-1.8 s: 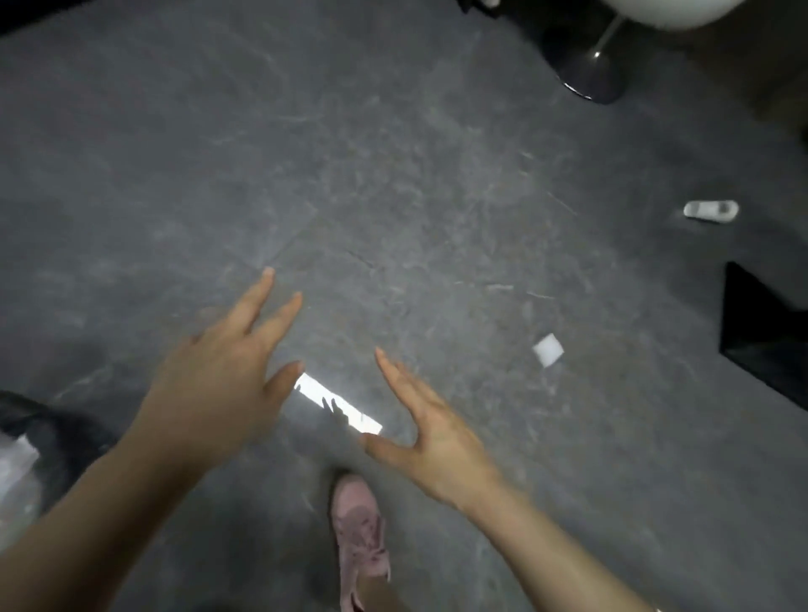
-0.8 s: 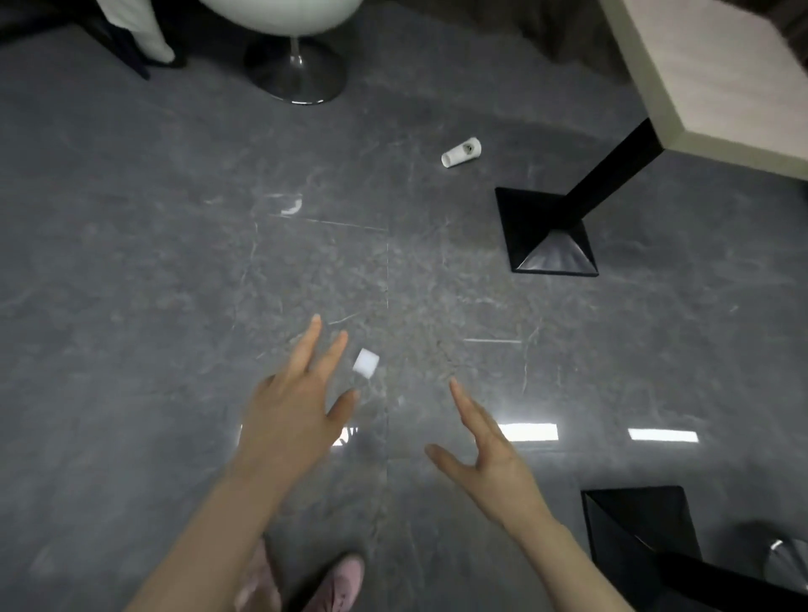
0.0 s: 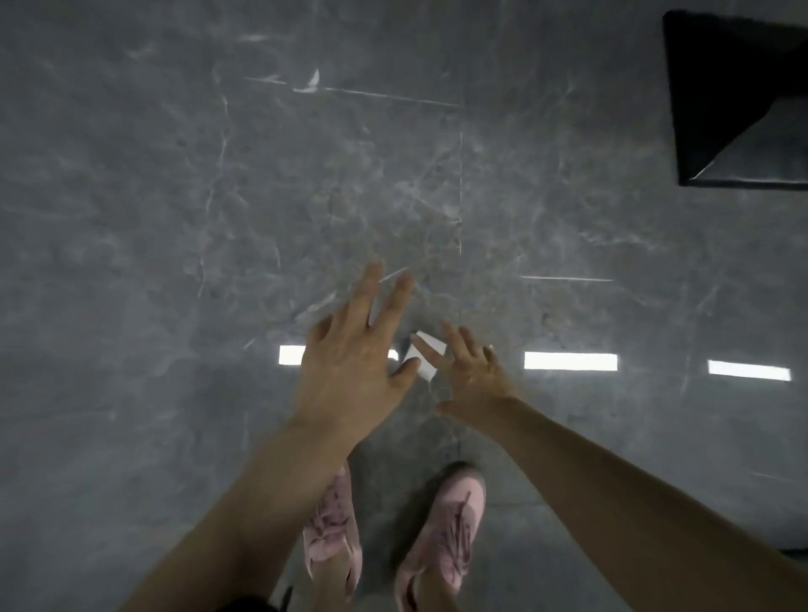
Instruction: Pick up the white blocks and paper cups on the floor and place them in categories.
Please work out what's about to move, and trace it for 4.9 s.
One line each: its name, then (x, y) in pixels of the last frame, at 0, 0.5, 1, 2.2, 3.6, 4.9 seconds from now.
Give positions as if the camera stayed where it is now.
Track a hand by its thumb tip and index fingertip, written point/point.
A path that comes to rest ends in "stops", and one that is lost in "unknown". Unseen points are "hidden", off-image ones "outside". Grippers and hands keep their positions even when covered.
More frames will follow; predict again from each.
thin white foam square: (424, 356) (416, 360) (443, 362) hidden outside outside
left hand: (418, 361)/(400, 278) (372, 378)/(359, 320) (393, 361)/(382, 296) unknown
right hand: (434, 400)/(418, 328) (430, 371)/(396, 341) (446, 356)/(438, 337) unknown

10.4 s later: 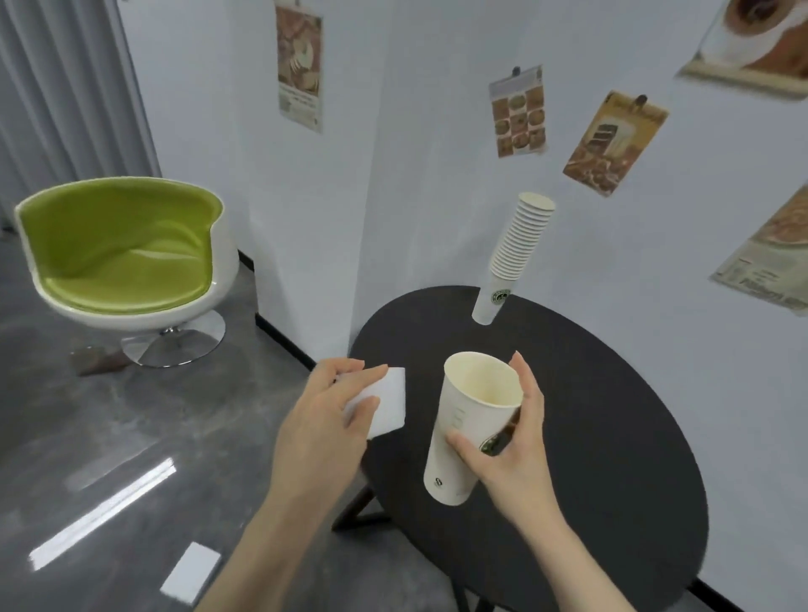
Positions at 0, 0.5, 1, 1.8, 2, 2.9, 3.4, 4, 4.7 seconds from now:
thin white foam square: (380, 400) (432, 231) (438, 208) (420, 222) (415, 232) (345, 459) (239, 578) (264, 585) (295, 604)
white paper cup with green logo: (468, 427) (550, 186) (561, 146) (530, 202) (530, 202) (530, 202) hidden hidden hidden
thick white foam block: (191, 573) (191, 573) (191, 573) (191, 573) (191, 573) (191, 573) (191, 573) (191, 573) (200, 559)
left hand: (368, 396)/(387, 366) (423, 219)/(438, 205) (429, 197)/(442, 184) (412, 212)/(425, 197) (407, 222)/(419, 204) (293, 411)/(305, 382) (68, 564)/(61, 524) (190, 588)/(179, 554) (210, 579)/(192, 543)
right hand: (448, 439)/(513, 356) (537, 177)/(615, 127) (547, 137)/(608, 97) (515, 201)/(558, 176) (449, 228)/(478, 190) (350, 473)/(368, 419) (239, 596)/(252, 537) (263, 598)/(275, 562) outside/(305, 587)

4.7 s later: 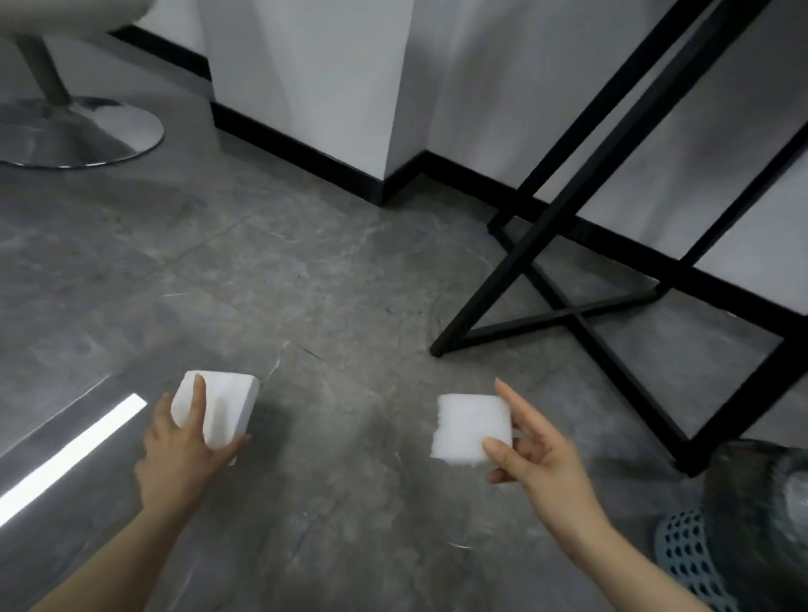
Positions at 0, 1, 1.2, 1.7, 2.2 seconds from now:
thin white foam square: (472, 428) outside outside outside hidden
thick white foam block: (217, 410) outside outside outside outside
left hand: (249, 437)/(194, 378) outside outside outside outside
right hand: (484, 445)/(496, 387) outside outside outside outside

